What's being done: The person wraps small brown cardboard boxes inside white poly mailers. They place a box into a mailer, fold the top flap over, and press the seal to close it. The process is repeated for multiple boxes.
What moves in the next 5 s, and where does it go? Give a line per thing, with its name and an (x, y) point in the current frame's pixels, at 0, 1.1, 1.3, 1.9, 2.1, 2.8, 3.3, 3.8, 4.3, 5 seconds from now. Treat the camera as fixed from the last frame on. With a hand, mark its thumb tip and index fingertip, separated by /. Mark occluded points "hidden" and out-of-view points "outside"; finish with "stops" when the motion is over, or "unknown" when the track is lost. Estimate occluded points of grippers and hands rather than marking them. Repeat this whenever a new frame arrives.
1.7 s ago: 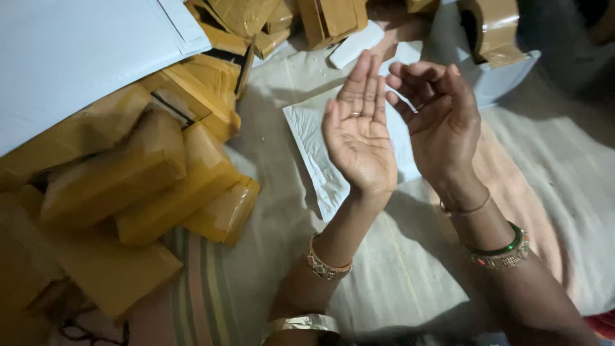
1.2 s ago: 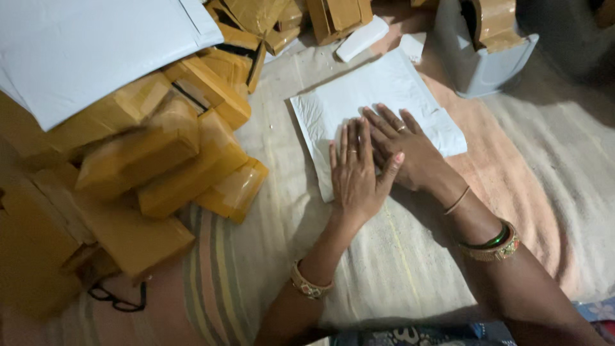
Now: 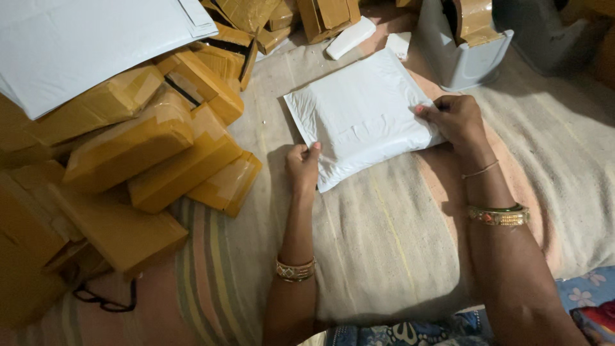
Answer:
white padded poly mailer: (360, 115) (361, 129) (358, 127) (360, 117) (358, 119) (371, 114) (372, 112) (374, 109) (380, 99) (374, 107)
left hand: (320, 141)/(316, 151) (367, 77)/(341, 61) (351, 80)/(321, 68) (322, 127)/(297, 127) (329, 138)/(314, 152) (332, 135)/(327, 150) (331, 138)/(327, 150) (325, 134)/(324, 142) (393, 105)/(368, 76) (362, 89)/(324, 75)
right hand: (418, 110)/(425, 116) (338, 98)/(339, 65) (338, 95)/(358, 61) (416, 97)/(422, 98) (413, 113)/(424, 122) (429, 104)/(443, 112) (425, 103)/(441, 117) (454, 87)/(458, 94) (358, 129)/(354, 91) (380, 85)/(403, 62)

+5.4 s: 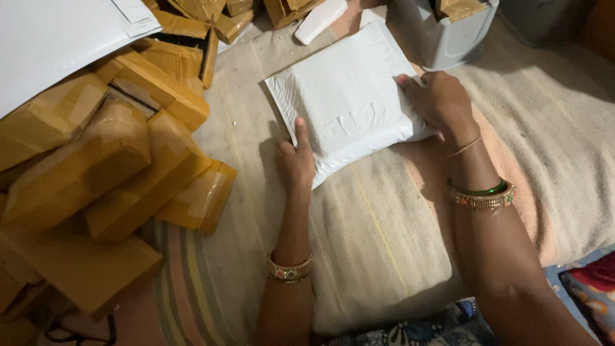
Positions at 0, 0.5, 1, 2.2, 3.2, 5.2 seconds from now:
white padded poly mailer: (346, 98) (345, 98) (344, 102) (309, 79) (255, 119) outside
left hand: (302, 122)/(294, 145) (302, 124)/(298, 135) (303, 118)/(293, 123) (281, 114)/(291, 115) (313, 108)/(324, 115) (334, 118)/(333, 116)
right hand: (399, 79)/(417, 101) (393, 82)/(413, 94) (395, 76)/(416, 85) (374, 72)/(364, 67) (341, 111)/(351, 90) (168, 19)/(180, 6)

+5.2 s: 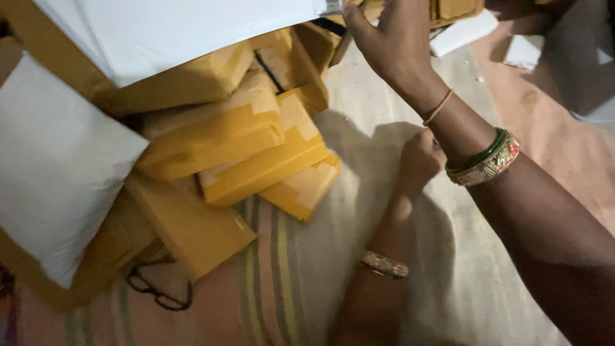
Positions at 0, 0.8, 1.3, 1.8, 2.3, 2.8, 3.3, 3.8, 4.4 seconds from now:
white padded poly mailer: hidden hidden hidden (556, 50) (483, 117) (486, 119) (511, 177) (497, 141) (566, 155)
taped yellow-brown cardboard box: (269, 159) (269, 159) (269, 159) (269, 159) (269, 159) (269, 165) (433, 130) (545, 53) (533, 59)
stack of flat white mailers: (173, 29) (177, 33) (179, 35) (343, 36) stops
left hand: (451, 141)/(447, 138) (452, 146)/(440, 135) (452, 133)/(448, 136) (371, 105)/(395, 107) (380, 112)/(386, 121) (402, 111)/(400, 116) (394, 116)/(387, 125) (402, 121)/(407, 148) (388, 115)/(419, 108)

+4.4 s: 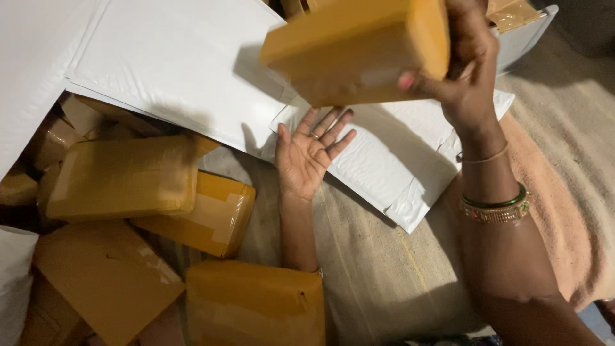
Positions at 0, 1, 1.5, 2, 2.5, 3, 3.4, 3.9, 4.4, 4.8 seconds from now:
white padded poly mailer: (394, 149) (394, 149) (394, 149) (394, 149) (394, 149) (397, 130) (401, 125) (364, 100) (369, 114) (371, 112)
taped yellow-brown cardboard box: (356, 53) (313, 114) (313, 130) (323, 122) (306, 116) (430, 28) (475, 32) (464, 32) (542, 66) (569, 84)
small white rectangular pad: (403, 20) (403, 20) (381, 73) hidden hidden hidden hidden hidden hidden hidden
left hand: (279, 126)/(320, 105) (290, 133)/(293, 114) (267, 142)/(276, 120) (272, 131)/(283, 112) (265, 124)/(285, 103) (300, 119)/(290, 111) (319, 135)/(298, 133) (300, 127)/(284, 110) (433, 173)/(395, 131) (424, 166)/(390, 138)
right hand: (401, 83)/(419, 6) (346, 111)/(352, 74) (376, 102)/(400, 40) (375, 54)/(403, 2) (347, 137)/(316, 105) (502, 19)/(492, 5) (549, 22)/(519, 0) (551, 19)/(520, 0) (597, 80)/(582, 105) outside/(599, 115)

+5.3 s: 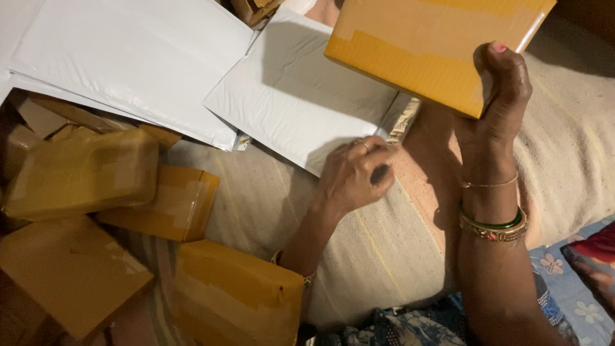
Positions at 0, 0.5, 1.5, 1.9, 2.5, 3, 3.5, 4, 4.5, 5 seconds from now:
white padded poly mailer: (298, 96) (294, 88) (314, 85) (330, 89) (326, 89) (329, 89) (325, 85) (325, 83) (331, 91) (345, 100)
taped yellow-brown cardboard box: (432, 46) (448, 94) (449, 127) (416, 99) hidden hidden hidden hidden hidden hidden
left hand: (382, 164)/(391, 147) (365, 148)/(344, 123) (365, 118)/(363, 105) (377, 125)/(372, 107) (372, 127)/(367, 113) (372, 131)/(368, 112) (369, 128)/(366, 109) (364, 136)/(362, 114) (367, 165)/(359, 136) (350, 166)/(342, 151)
right hand: (498, 50)/(492, 70) (510, 100)/(542, 68) (512, 131)/(542, 85) (408, 109)/(405, 104) (378, 128)/(362, 123) (370, 117)/(367, 111) (364, 110)/(363, 109) (381, 130)/(381, 125) (439, 109)/(445, 78) (410, 55)/outside

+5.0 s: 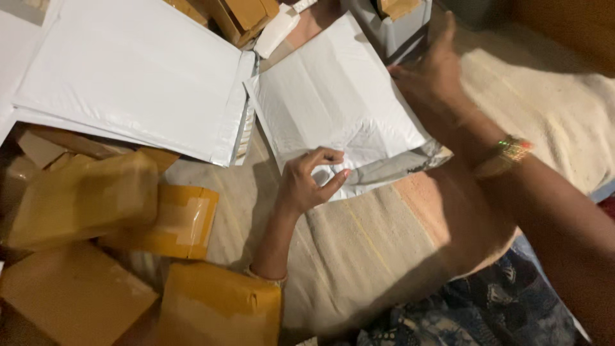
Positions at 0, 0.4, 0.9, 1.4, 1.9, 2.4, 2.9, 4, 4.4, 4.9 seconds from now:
white padded poly mailer: (336, 111) (336, 105) (334, 109) (330, 111) (328, 107) (322, 109) (321, 115) (324, 119) (325, 119) (327, 105)
gray tape dispenser with brown tape: (394, 25) (397, 20) (388, 24) (371, 47) stops
left hand: (346, 171)/(338, 157) (343, 170)/(338, 156) (324, 160)/(321, 150) (312, 158)/(322, 159) (291, 181)/(314, 164) (308, 188)/(303, 183) (317, 208)/(311, 214) (301, 182)/(314, 169) (322, 203)/(325, 182) (286, 169)/(290, 187)
right hand: (393, 66)/(452, 12) (394, 46)/(436, 1) (396, 41)/(418, 2) (368, 137)/(359, 134) (413, 152)/(372, 123) (410, 145)/(382, 127) (410, 143)/(375, 129) (403, 151)/(377, 139) (410, 161)/(387, 143) (402, 115)/(396, 110)

